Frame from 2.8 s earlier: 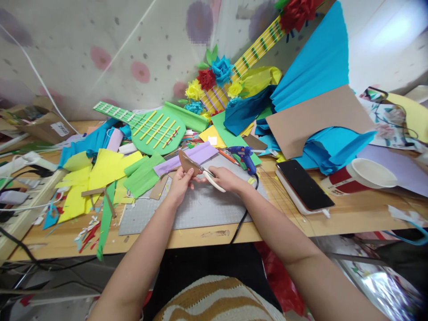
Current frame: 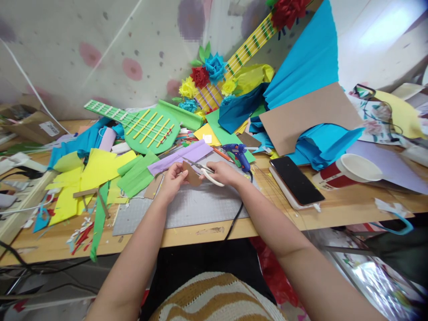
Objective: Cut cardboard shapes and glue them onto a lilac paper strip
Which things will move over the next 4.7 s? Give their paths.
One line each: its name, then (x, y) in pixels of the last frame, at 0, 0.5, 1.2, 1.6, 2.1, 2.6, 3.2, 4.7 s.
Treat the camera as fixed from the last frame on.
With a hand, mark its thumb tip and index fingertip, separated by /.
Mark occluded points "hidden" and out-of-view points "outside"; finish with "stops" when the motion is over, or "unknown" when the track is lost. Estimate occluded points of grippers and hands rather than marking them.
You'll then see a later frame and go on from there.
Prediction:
white-handled scissors: (205, 173) (208, 172) (207, 172) (208, 169) (208, 166) (207, 162) (206, 161) (206, 176)
curved brown cardboard piece: (191, 175) (187, 175) (185, 175) (185, 174) (190, 173) (190, 178) (181, 159) (175, 164)
left hand: (190, 171)/(185, 170) (187, 170)/(187, 166) (185, 170)/(185, 166) (185, 170)/(185, 166) (186, 170)/(181, 167) (195, 179)/(194, 166) (187, 165)/(185, 168) (187, 167)/(186, 169)
right hand: (200, 178)/(208, 176) (202, 179)/(209, 175) (202, 180)/(209, 175) (203, 175)/(211, 174) (203, 173)/(209, 169) (197, 173)/(203, 169) (196, 169)/(204, 166) (201, 173)/(202, 188)

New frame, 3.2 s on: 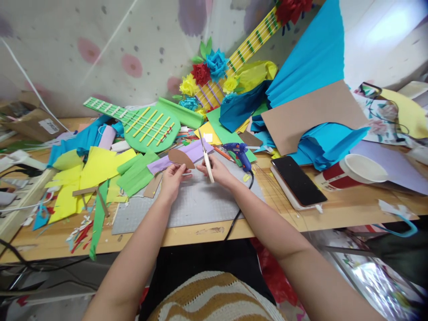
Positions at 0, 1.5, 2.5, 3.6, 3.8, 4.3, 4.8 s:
white-handled scissors: (207, 160) (206, 176) (211, 179) (214, 175) stops
curved brown cardboard piece: (181, 158) (174, 163) (177, 168) (178, 167) (177, 167) (181, 168) (183, 168)
right hand: (196, 169)/(204, 165) (201, 172)/(202, 187) (207, 182)/(212, 190) (210, 176)/(216, 186) (209, 177)/(215, 188) (205, 173)/(211, 186) (207, 172)/(213, 184)

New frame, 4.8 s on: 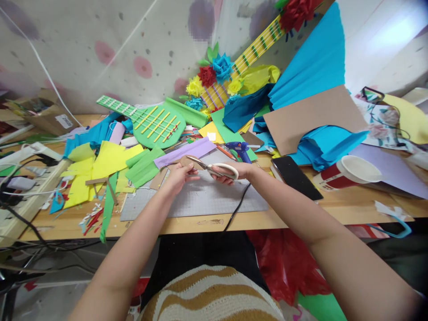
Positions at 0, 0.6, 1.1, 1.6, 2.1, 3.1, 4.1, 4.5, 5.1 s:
curved brown cardboard piece: (187, 162) (188, 162) (191, 164) (192, 166) (196, 169) (184, 152) (195, 153) stops
left hand: (195, 165)/(195, 164) (194, 167)/(193, 167) (199, 168)/(198, 170) (199, 172)/(197, 174) (188, 164)/(184, 164) (181, 162)/(179, 162) (190, 160)/(189, 161) stops
right hand: (210, 166)/(215, 178) (212, 167)/(218, 177) (210, 164)/(213, 178) (215, 167)/(217, 177) (215, 172)/(221, 176) (206, 177)/(215, 180) (206, 169)/(207, 179) (206, 168)/(208, 178) (207, 172)/(212, 175)

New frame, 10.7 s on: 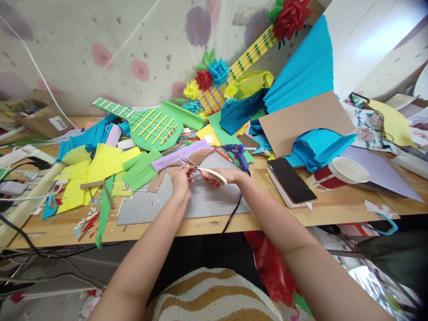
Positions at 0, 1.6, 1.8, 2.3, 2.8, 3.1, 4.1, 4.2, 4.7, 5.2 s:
white-handled scissors: (206, 171) (211, 170) (211, 161) (203, 158) (203, 157) (204, 155) (203, 161) (203, 163) (216, 175) (214, 177)
curved brown cardboard piece: (197, 158) (181, 151) (181, 160) (187, 162) (196, 170) (200, 168) (202, 166) (202, 169) (174, 160) (174, 163)
left hand: (191, 163)/(190, 166) (174, 158)/(175, 162) (174, 159)/(172, 164) (189, 162)/(187, 163) (200, 170)/(195, 172) (198, 172)/(194, 173) (195, 166)/(193, 165) (194, 165)/(189, 166) (184, 166)/(180, 160) (180, 165)/(177, 163)
right hand: (200, 174)/(205, 181) (207, 172)/(211, 183) (205, 165)/(211, 171) (190, 163)/(199, 160) (192, 166)/(199, 160) (193, 164)/(200, 159) (193, 163)/(198, 168) (197, 160)/(200, 170) (212, 184)/(219, 178) (210, 184)/(219, 180)

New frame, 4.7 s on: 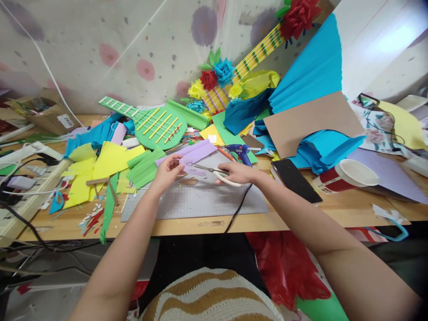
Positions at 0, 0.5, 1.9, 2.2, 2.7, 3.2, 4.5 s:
white-handled scissors: (219, 175) (217, 176) (212, 157) (222, 160) (215, 169) stops
curved brown cardboard piece: (178, 159) (177, 162) (192, 161) (186, 158) (189, 158) stops
right hand: (215, 183)/(222, 178) (214, 184)/(223, 180) (201, 164)/(209, 162) (218, 167)/(224, 171) (210, 178)/(216, 180) (214, 166)/(219, 168) (214, 176)/(219, 181)

